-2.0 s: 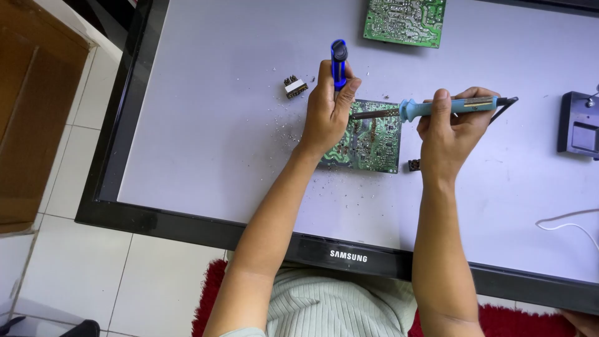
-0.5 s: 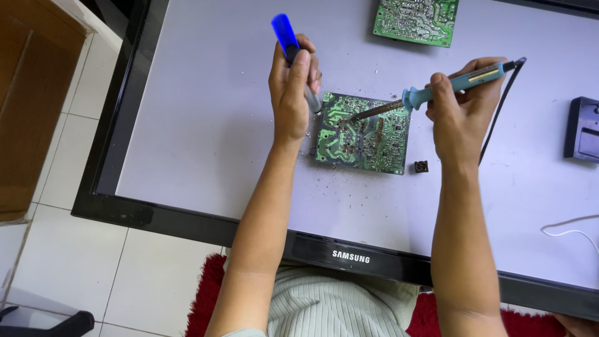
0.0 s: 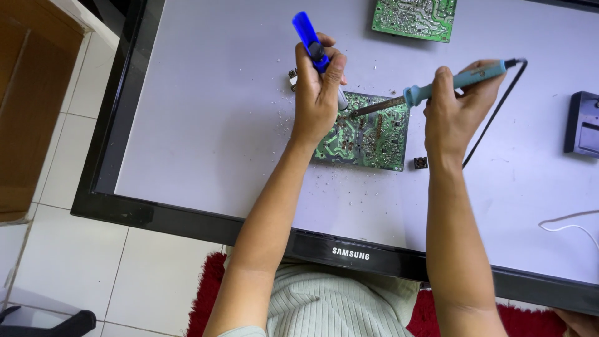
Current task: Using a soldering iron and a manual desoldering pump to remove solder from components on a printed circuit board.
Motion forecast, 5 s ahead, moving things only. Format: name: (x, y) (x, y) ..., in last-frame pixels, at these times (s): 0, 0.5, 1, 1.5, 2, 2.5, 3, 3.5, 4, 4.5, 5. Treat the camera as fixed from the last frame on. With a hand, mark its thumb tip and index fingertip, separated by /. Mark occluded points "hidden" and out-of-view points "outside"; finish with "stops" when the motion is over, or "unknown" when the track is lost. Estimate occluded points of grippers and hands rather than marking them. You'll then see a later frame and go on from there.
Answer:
blue desoldering pump: (323, 66) (335, 72) (345, 77) (341, 74) (302, 81) (301, 65) (294, 65) (290, 64) (288, 63) (280, 62) (285, 63)
light blue soldering iron: (431, 92) (432, 107) (440, 108) (436, 107) (436, 106) (424, 107) (412, 109) (395, 86) (371, 66) (361, 45) (413, 73)
left hand: (339, 59)/(333, 45) (354, 68)/(347, 56) (363, 73)/(356, 59) (358, 72)/(355, 61) (297, 62)/(311, 93) (303, 57)/(323, 61) (296, 49)/(313, 55) (292, 47)/(308, 53) (288, 47)/(306, 51) (278, 45)/(295, 48) (284, 45)/(302, 50)
right hand: (447, 69)/(466, 78) (450, 93)/(470, 96) (462, 92)/(481, 97) (460, 92)/(477, 98) (459, 92)/(475, 98) (445, 93)/(461, 98) (428, 98)/(447, 99) (390, 71)/(413, 69) (361, 54)/(381, 48) (350, 24)/(370, 18) (428, 44)/(437, 53)

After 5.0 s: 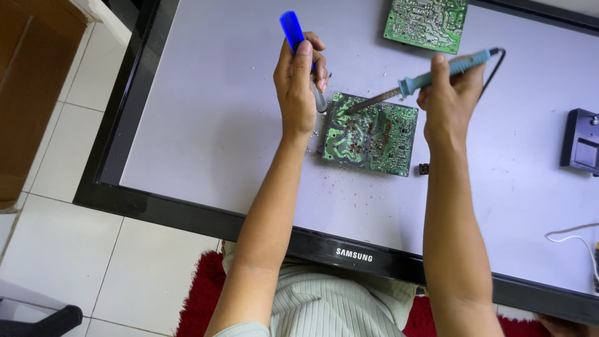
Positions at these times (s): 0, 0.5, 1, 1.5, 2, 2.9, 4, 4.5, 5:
blue desoldering pump: (305, 64) (308, 65) (317, 65) (342, 71) (349, 77) (306, 76) (320, 64) (333, 70) (346, 72)
light blue soldering iron: (423, 81) (421, 90) (418, 98) (422, 103) (437, 105) (425, 111) (416, 94) (423, 109) (425, 116)
left hand: (306, 46)/(322, 52) (310, 48)/(325, 54) (325, 52)/(335, 53) (360, 65)/(359, 56) (372, 72)/(367, 63) (301, 54)/(317, 88) (335, 55)/(331, 45) (351, 63)/(348, 51) (365, 72)/(359, 65)
right hand: (440, 54)/(448, 63) (436, 69)/(448, 78) (438, 84)/(450, 85) (441, 96)/(454, 90) (458, 90)/(473, 92) (452, 99)/(456, 102) (428, 69)/(443, 86) (444, 87)/(453, 100) (453, 99)/(458, 111)

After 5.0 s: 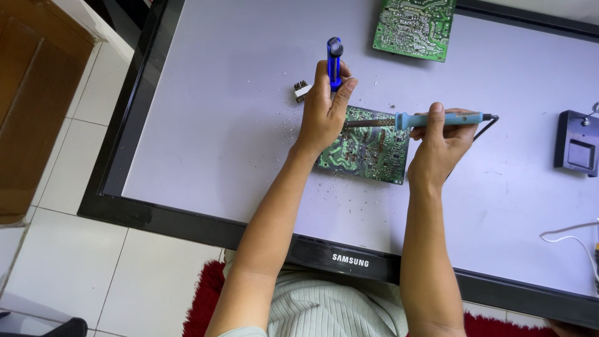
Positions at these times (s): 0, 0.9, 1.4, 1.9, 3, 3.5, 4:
blue desoldering pump: (335, 81) (302, 81) (300, 77) (306, 73) (335, 84) (303, 73) (308, 80)
light blue soldering iron: (415, 121) (405, 118) (398, 102) (391, 111) (419, 131) (406, 129) (405, 129)
left hand: (353, 81)/(347, 75) (304, 73)/(317, 81) (299, 67)/(315, 70) (319, 66)/(312, 52) (351, 82)/(347, 80) (306, 63)/(317, 74) (311, 74)/(322, 81)
right hand: (440, 104)/(445, 115) (421, 102)/(433, 112) (407, 84)/(422, 89) (399, 96)/(414, 98) (437, 118)/(450, 123) (424, 118)/(435, 122) (423, 117)/(435, 123)

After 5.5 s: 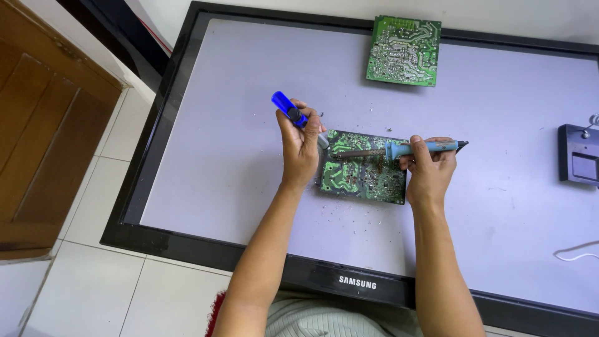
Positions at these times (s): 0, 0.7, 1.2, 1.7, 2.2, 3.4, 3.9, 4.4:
blue desoldering pump: (301, 121) (314, 126) (325, 127) (287, 135) (294, 126) (313, 125) (330, 131) (295, 137)
light blue soldering iron: (400, 151) (413, 149) (414, 148) (402, 150) (399, 152) (408, 152) (411, 151) (404, 151)
left hand: (314, 117)/(306, 108) (329, 123)/(324, 116) (341, 126)/(338, 125) (267, 121)/(294, 143) (293, 116)/(304, 120) (326, 120)/(320, 114) (342, 129)/(340, 129) (277, 127)/(305, 144)
right hand: (416, 137)/(426, 143) (437, 133)/(443, 144) (440, 133)/(442, 142) (424, 133)/(426, 140) (415, 138)/(429, 140) (426, 138)/(441, 136) (431, 138)/(445, 137) (424, 137)/(437, 136)

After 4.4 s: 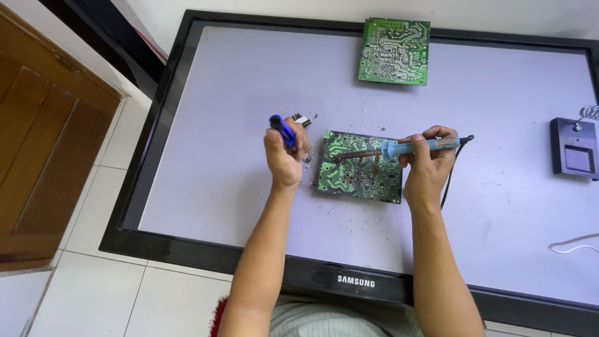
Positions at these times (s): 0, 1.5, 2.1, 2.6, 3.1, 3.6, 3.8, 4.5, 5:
blue desoldering pump: (289, 139) (296, 124) (302, 124) (309, 128) (323, 130) (311, 128) (293, 134) (287, 129) (290, 122)
light blue soldering iron: (398, 149) (399, 148) (399, 148) (399, 146) (410, 146) (405, 147) (401, 146) (400, 146) (384, 136)
left hand: (270, 130)/(299, 145) (310, 120)/(305, 113) (314, 119)/(311, 113) (323, 122)/(319, 115) (337, 127)/(333, 123) (326, 124)/(327, 124) (285, 127)/(304, 136) (286, 119)/(300, 124) (301, 117)/(296, 108)
right hand: (417, 135)/(429, 133) (416, 136)/(432, 128) (416, 138)/(432, 128) (421, 133)/(432, 127) (437, 127)/(445, 127) (430, 128)/(437, 129) (425, 128)/(432, 129) (416, 127)/(429, 132) (396, 112)/(409, 119)

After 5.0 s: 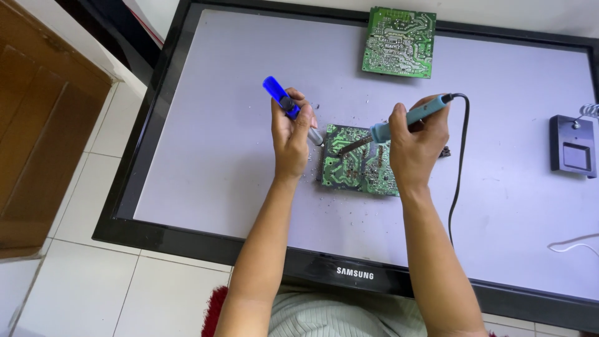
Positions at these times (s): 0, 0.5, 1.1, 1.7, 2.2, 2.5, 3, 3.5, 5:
blue desoldering pump: (295, 112) (306, 115) (312, 118) (319, 121) (326, 124) (330, 121) (289, 130) (282, 119) (311, 126)
light blue soldering iron: (389, 129) (386, 119) (385, 119) (397, 125) (411, 140) (410, 141) (404, 141) (402, 142) (404, 146)
left hand: (307, 107)/(302, 97) (319, 110)/(314, 101) (325, 112)/(321, 105) (333, 117)/(328, 109) (341, 120)/(336, 113) (342, 122)/(346, 117) (271, 117)/(300, 139) (281, 108)/(292, 102) (303, 119)/(322, 132)
right hand: (402, 105)/(415, 112) (398, 100)/(413, 88) (393, 97)/(404, 103) (415, 101)/(425, 103) (434, 118)/(439, 126) (434, 120)/(437, 128) (427, 121)/(430, 128) (423, 122)/(428, 129) (423, 123)/(427, 133)

